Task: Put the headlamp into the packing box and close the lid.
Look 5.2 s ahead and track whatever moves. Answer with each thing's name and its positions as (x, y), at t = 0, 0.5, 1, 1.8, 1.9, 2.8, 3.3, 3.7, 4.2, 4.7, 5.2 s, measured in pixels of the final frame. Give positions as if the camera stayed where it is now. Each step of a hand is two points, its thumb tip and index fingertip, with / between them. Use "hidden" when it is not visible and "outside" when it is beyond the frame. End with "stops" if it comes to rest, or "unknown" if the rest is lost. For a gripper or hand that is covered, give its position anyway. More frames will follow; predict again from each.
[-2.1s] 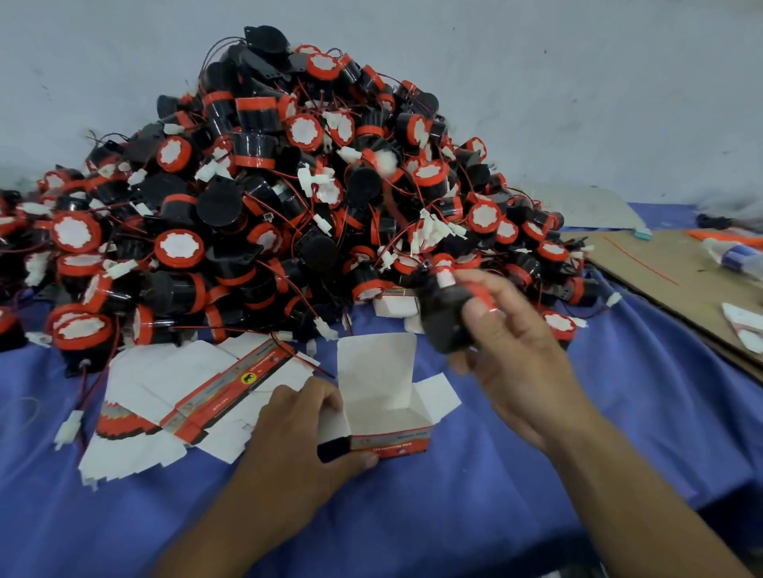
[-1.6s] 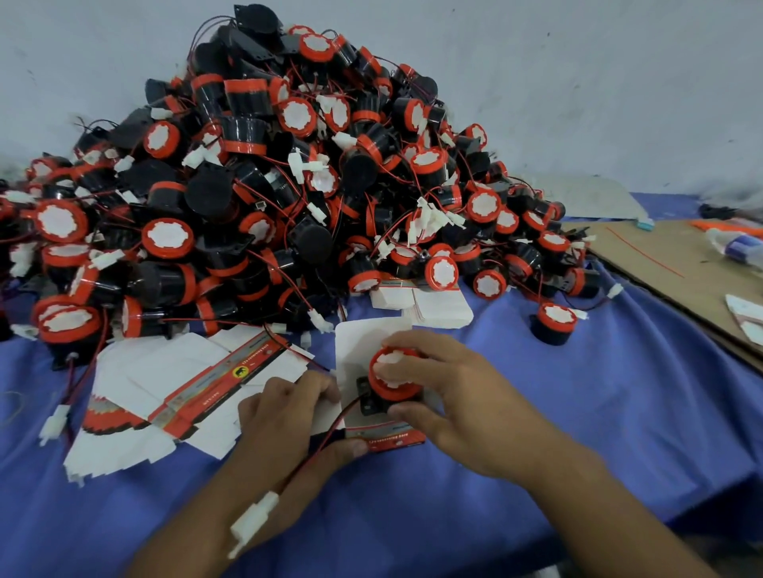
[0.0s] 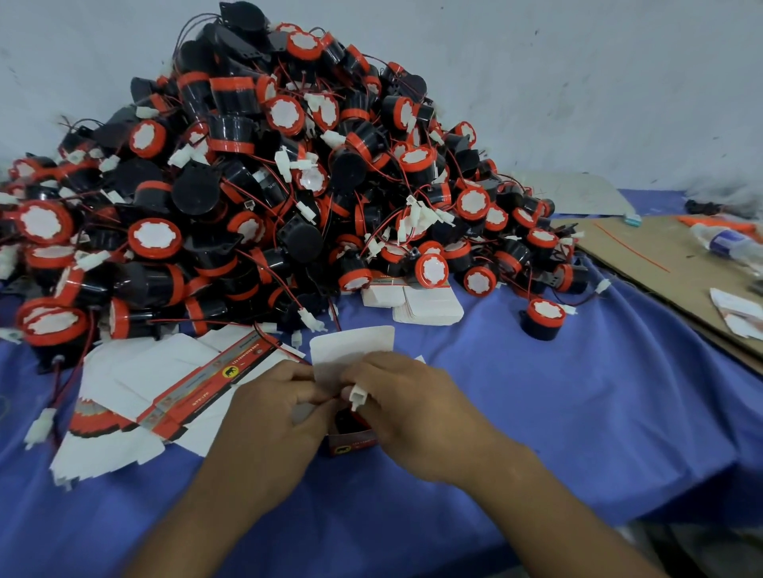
red and white packing box: (352, 427) (351, 428) (347, 435) (350, 424) (349, 423) (369, 412) (369, 413) (368, 421) (364, 412) (361, 409) (361, 406)
black and red headlamp: (353, 417) (351, 417) hidden hidden hidden (369, 404) hidden hidden hidden hidden hidden
left hand: (336, 403)/(353, 402) (332, 402)/(346, 410) (333, 411)/(361, 409) (349, 412)/(346, 386) (347, 413)/(348, 404) (348, 402)/(364, 369) (368, 425)/(369, 384) (352, 407)/(367, 378) (349, 419)/(361, 380) (341, 422)/(346, 388) (334, 418)/(348, 381)
right hand: (359, 392)/(341, 384) (350, 389)/(358, 386) (340, 407)/(336, 404) (333, 436)/(330, 439) (335, 435)/(341, 442) (377, 391)/(367, 371) (374, 428)/(358, 376) (378, 402)/(353, 383) (372, 410)/(350, 361) (371, 406)/(356, 369) (371, 401)/(349, 370)

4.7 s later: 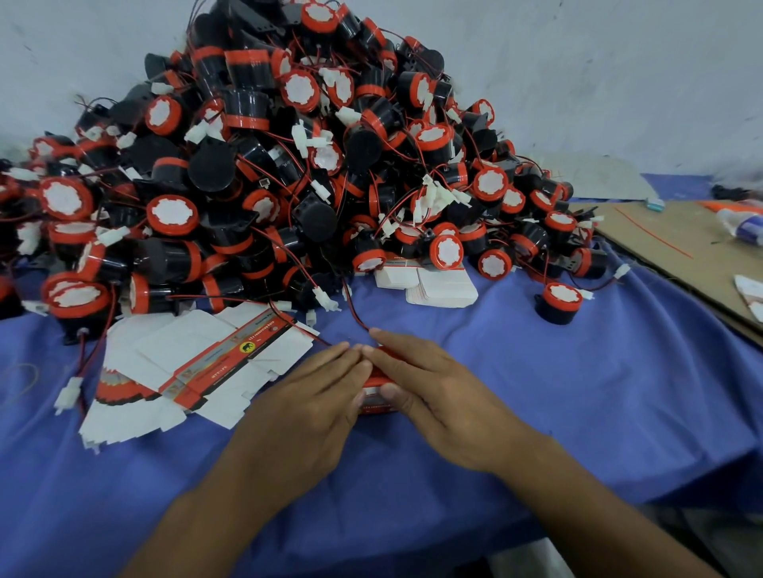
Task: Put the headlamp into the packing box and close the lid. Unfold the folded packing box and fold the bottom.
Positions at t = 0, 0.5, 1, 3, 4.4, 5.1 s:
red and white packing box: (227, 360) (227, 360) (227, 360) hidden (367, 355) (383, 361)

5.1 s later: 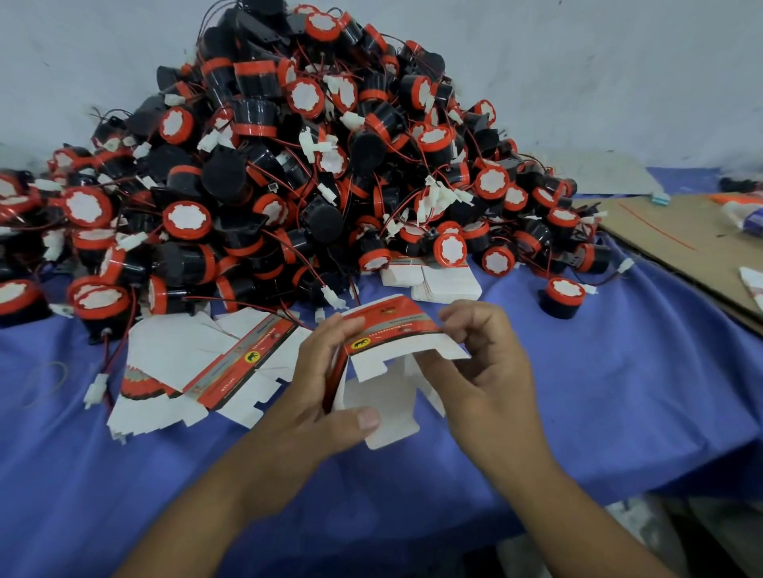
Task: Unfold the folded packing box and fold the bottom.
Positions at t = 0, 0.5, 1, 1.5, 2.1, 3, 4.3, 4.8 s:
red and white packing box: (389, 352) (390, 369) (356, 363) (389, 370) (376, 370) (373, 376) hidden (380, 392)
left hand: (381, 421)/(365, 315) (408, 410)/(392, 326) (350, 363)/(364, 332) (403, 401)/(394, 341) (366, 364)/(368, 330) (374, 380)/(381, 331) unknown
right hand: (418, 348)/(436, 325) (369, 402)/(370, 341) (364, 387)/(376, 327) (380, 386)/(401, 328) (389, 356)/(398, 301) (394, 358)/(393, 305) unknown

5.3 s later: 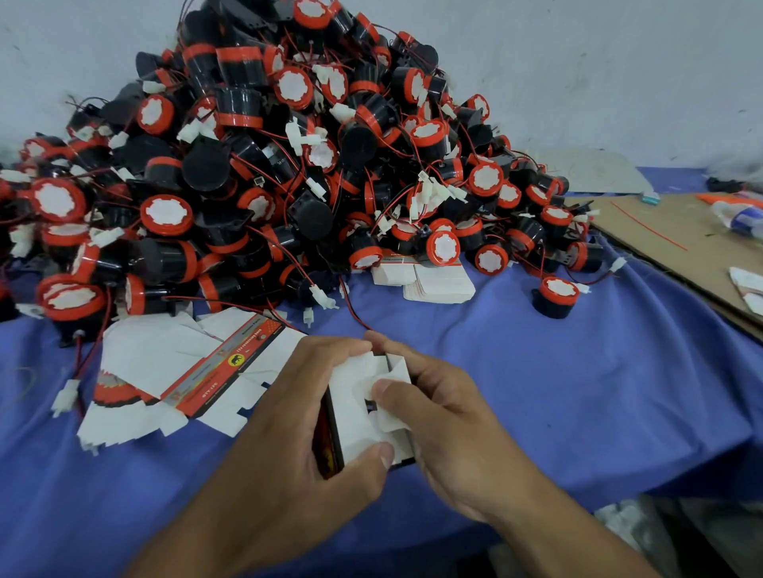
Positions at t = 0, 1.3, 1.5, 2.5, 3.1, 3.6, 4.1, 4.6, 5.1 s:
red and white packing box: (367, 409) (370, 417) (372, 419) (359, 413) (356, 414) (358, 406) (359, 417) (377, 418) (356, 366)
left hand: (398, 455)/(370, 330) (392, 473)/(382, 350) (391, 474)/(381, 353) (379, 460)/(374, 349) (374, 463)/(377, 347) (375, 454)/(363, 343) (383, 432)/(372, 340) (432, 464)/(386, 345) (390, 418)/(337, 315)
right hand: (375, 383)/(353, 372) (379, 385)/(359, 356) (379, 390)/(361, 359) (377, 384)/(350, 331) (369, 390)/(357, 330) (368, 380)/(369, 332) (364, 406)/(368, 338) (352, 406)/(385, 311) (374, 393)/(382, 347)

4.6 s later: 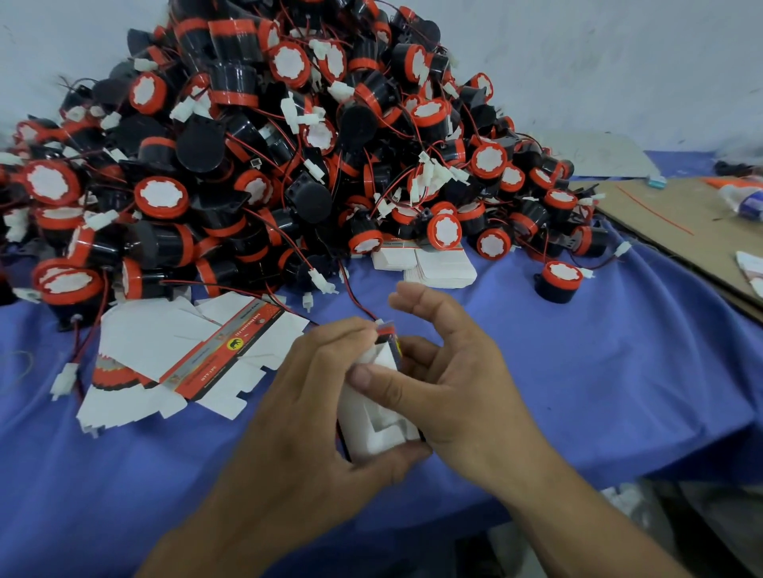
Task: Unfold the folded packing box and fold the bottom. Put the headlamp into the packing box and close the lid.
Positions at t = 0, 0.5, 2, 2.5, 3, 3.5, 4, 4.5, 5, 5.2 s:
red and white packing box: (376, 399) (355, 348) (327, 367) (328, 351) (327, 353) (337, 367) (334, 379) (335, 373) (343, 379) (336, 383)
black and red headlamp: (309, 199) (309, 199) (309, 199) (303, 199) (320, 207) (330, 286) (314, 369) (309, 372) (323, 376) (320, 376)
left hand: (432, 444)/(385, 326) (390, 399)/(335, 296) (314, 403)/(291, 330) (319, 397)/(294, 340) (317, 395)/(292, 335) (314, 406)/(305, 340) (309, 420)/(288, 338) (323, 409)/(335, 357) (324, 412)/(336, 361) (321, 412)/(336, 363)
right hand: (351, 386)/(384, 293) (373, 375)/(382, 330) (384, 332)/(401, 380) (294, 207)/(313, 161) (313, 204)/(337, 206) (365, 308)/(358, 258) (344, 378)/(338, 355) (389, 308)/(402, 317) (370, 339)/(369, 350) (357, 354)/(357, 366)

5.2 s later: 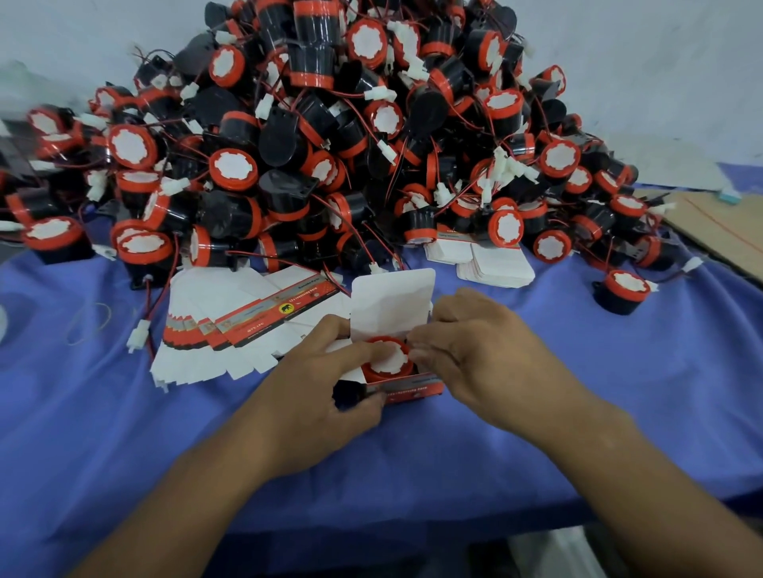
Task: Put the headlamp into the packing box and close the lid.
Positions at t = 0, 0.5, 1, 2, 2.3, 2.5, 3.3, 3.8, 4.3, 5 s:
red and white packing box: (396, 368) (398, 371) (400, 360) (395, 351) (394, 346) (396, 349) stops
black and red headlamp: (387, 360) (389, 360) (390, 351) (399, 346) hidden hidden hidden hidden hidden hidden
left hand: (381, 396)/(396, 349) (383, 397)/(398, 347) (374, 354)/(350, 305) (378, 343)/(384, 310) (395, 371)/(395, 339) (398, 371)/(395, 332) (376, 351)/(394, 322) (381, 363)/(380, 340) (368, 357)/(388, 331) (376, 378)/(378, 333)
right hand: (421, 342)/(417, 354) (419, 353)/(422, 361) (417, 347)/(431, 332) (418, 348)/(414, 306) (411, 366)/(404, 337) (410, 369)/(406, 333) (420, 347)/(401, 319) (416, 361)/(397, 333) (412, 355)/(394, 327) (390, 354)/(392, 333)

